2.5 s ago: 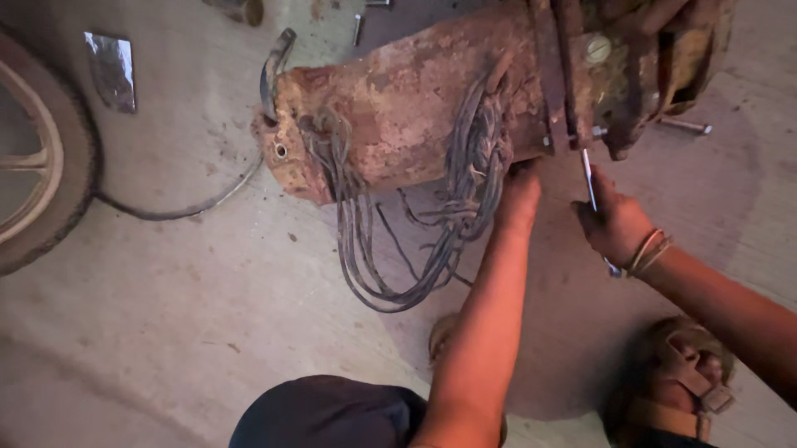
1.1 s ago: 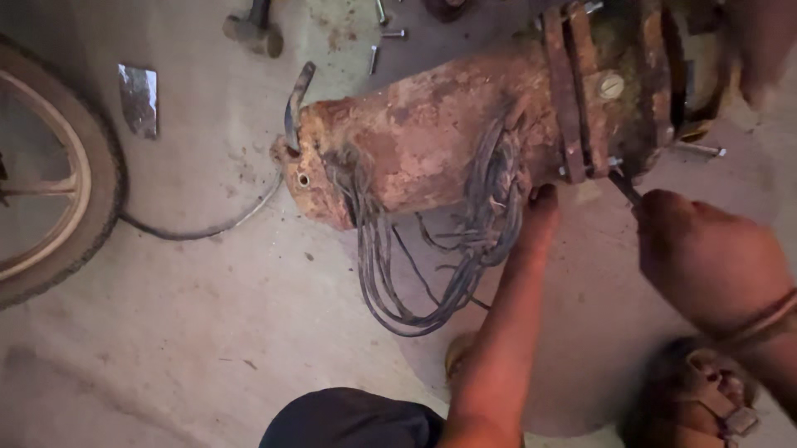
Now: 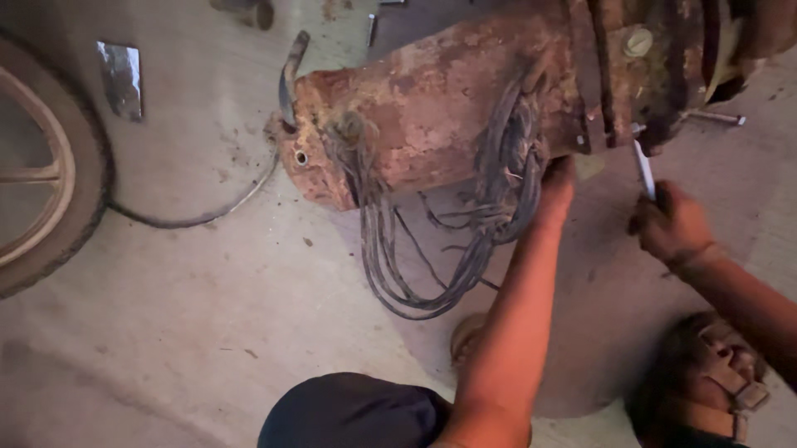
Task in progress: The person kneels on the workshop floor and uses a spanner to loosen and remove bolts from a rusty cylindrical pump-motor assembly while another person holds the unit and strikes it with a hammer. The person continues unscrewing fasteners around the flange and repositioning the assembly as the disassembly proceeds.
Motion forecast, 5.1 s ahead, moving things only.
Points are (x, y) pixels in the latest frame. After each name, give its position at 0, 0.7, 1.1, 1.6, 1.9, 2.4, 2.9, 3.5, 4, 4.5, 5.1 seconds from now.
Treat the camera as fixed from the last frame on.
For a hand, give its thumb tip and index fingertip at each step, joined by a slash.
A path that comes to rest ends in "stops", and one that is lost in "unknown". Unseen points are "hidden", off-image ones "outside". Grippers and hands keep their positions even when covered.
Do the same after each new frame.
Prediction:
silver ring spanner: (650, 189) (616, 194) (629, 211) (641, 196) (618, 198) (616, 189) (610, 199) (601, 209) (628, 188) (615, 200) (603, 174)
left hand: (571, 122)/(564, 89) (560, 141)/(554, 126) (561, 141)/(559, 134) (559, 140)/(552, 129) (557, 148)/(552, 144) (560, 146)/(562, 140) (567, 160)/(560, 147) (525, 57)/outside (530, 59)/(508, 23) (566, 115)/(540, 89) (555, 157)/(547, 153)
right hand: (637, 205)/(639, 202) (609, 216)/(621, 207) (601, 208)/(614, 214) (628, 201)/(624, 195) (612, 211)/(615, 198) (608, 205)/(616, 192) (592, 223)/(601, 209) (610, 223)/(581, 220) (605, 167)/(589, 172) (604, 193)/(596, 178) (597, 192)/(597, 178)

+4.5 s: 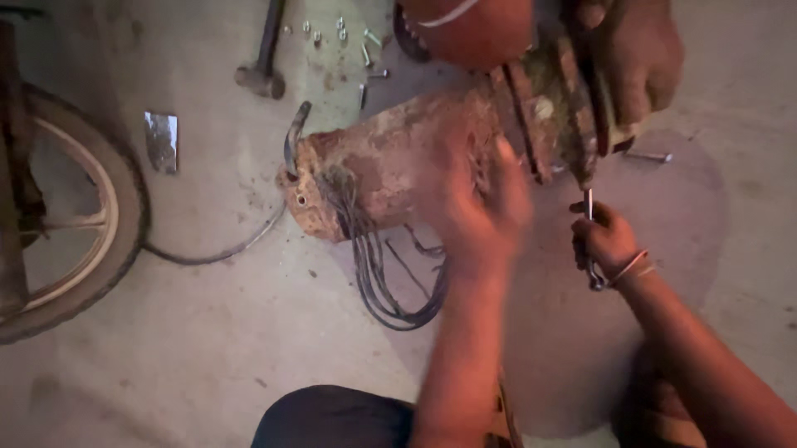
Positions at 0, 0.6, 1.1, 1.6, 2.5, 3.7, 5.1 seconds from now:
silver ring spanner: (589, 230) (577, 207) (573, 226) (579, 239) (583, 225) (584, 234) (585, 233)
left hand: (497, 164)/(481, 144) (530, 194)/(524, 191) (537, 188)/(528, 187) (550, 205)/(536, 206) (488, 145)/(466, 103) (519, 195)/(517, 193) (528, 196)/(528, 203)
right hand: (578, 224)/(570, 211) (574, 224)/(573, 211) (565, 244)/(564, 222) (590, 253)/(569, 263) (573, 216)/(555, 220) (581, 247)/(577, 238) (571, 223)/(565, 237)

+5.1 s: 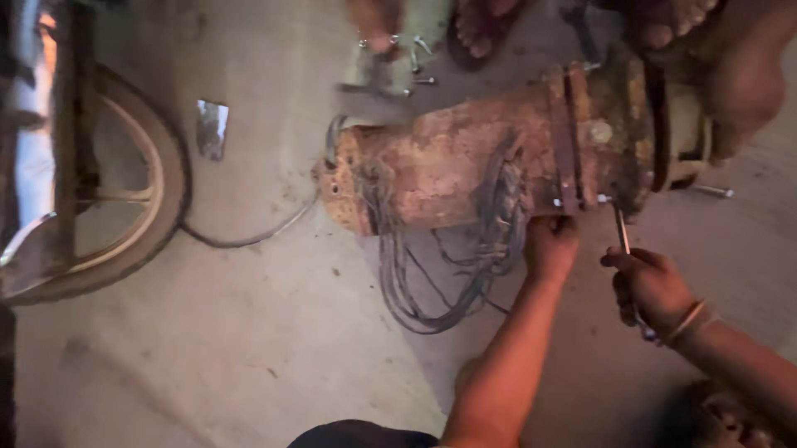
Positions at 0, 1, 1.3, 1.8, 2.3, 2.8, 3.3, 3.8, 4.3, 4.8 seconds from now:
silver ring spanner: (629, 264) (607, 258) (606, 261) (623, 243) (624, 209) (652, 249) (607, 239) (604, 236) (605, 235) (611, 235)
left hand: (569, 218)/(568, 225) (572, 223)/(569, 215) (564, 246)/(555, 250) (550, 160)/(472, 117) (579, 170)/(519, 111) (575, 211)/(563, 197) (564, 212)/(561, 208) (574, 213)/(571, 202) (567, 219)/(565, 204) (569, 214)/(569, 197)
right hand: (614, 251)/(606, 265) (597, 276)/(605, 268) (592, 270)/(600, 270) (607, 262)/(619, 274) (611, 232)/(612, 248) (645, 256)/(652, 256) (609, 255)/(613, 243) (589, 248)/(600, 246) (597, 236)/(591, 254) (599, 239)/(609, 245)

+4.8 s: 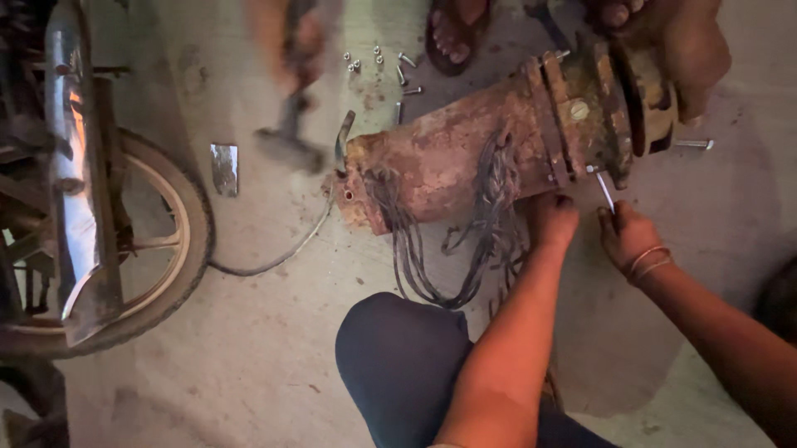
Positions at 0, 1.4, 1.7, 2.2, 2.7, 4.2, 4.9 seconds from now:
left hand: (567, 192)/(564, 176) (558, 203)/(556, 189) (559, 206)/(560, 200) (570, 202)/(569, 191) (575, 195)/(578, 183) (567, 191)/(556, 176) (570, 195)/(575, 189)
right hand: (600, 211)/(611, 215) (601, 220)/(601, 230) (594, 222)/(599, 222) (583, 226)/(595, 224) (593, 212)/(601, 207) (611, 228)/(613, 204) (607, 232)/(620, 217)

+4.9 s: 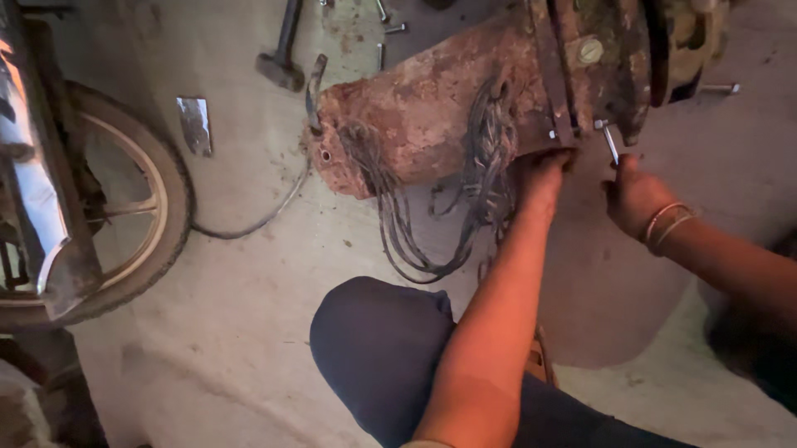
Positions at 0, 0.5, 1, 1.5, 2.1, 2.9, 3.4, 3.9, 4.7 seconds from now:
silver ring spanner: (616, 162) (614, 163) (613, 179) (635, 201) (618, 207) (627, 161) (627, 153) (629, 165) (624, 168)
left hand: (570, 146)/(576, 140) (570, 150)/(575, 147) (579, 151)/(584, 148) (586, 160)/(585, 160) (585, 3)/outside outside (586, 157)/(585, 154) (624, 133)/(626, 116) (572, 147)/(572, 138)
right hand: (607, 186)/(621, 169) (614, 182)/(619, 170) (593, 190)/(610, 172) (611, 184)/(610, 188) (649, 194)/(599, 182) (621, 138)/(597, 142) (607, 139)/(601, 146) (623, 149)/(624, 148) (619, 181)/(613, 186)

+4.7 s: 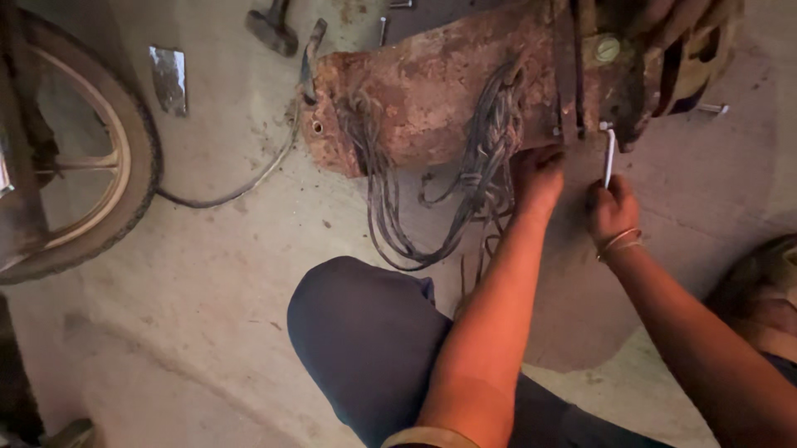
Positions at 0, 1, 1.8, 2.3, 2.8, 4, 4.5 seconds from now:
silver ring spanner: (608, 177) (597, 198) (595, 200) (620, 164) (614, 152) (632, 128) (624, 148)
rusty pump-motor assembly: (508, 85) (508, 85) (505, 85) (510, 82) (510, 77) (496, 57) (504, 67)
left hand: (563, 150)/(564, 142) (579, 155)/(575, 149) (530, 61)/(515, 43) (540, 63)/(524, 37) (546, 57)/(528, 17) (380, 149)/(356, 119) (485, 201)/(467, 201)
right hand: (602, 188)/(595, 193) (584, 219)/(577, 213) (584, 208)/(566, 209) (618, 140)/(624, 139) (613, 132)/(602, 142) (611, 122)/(612, 123) (600, 138)/(600, 148)

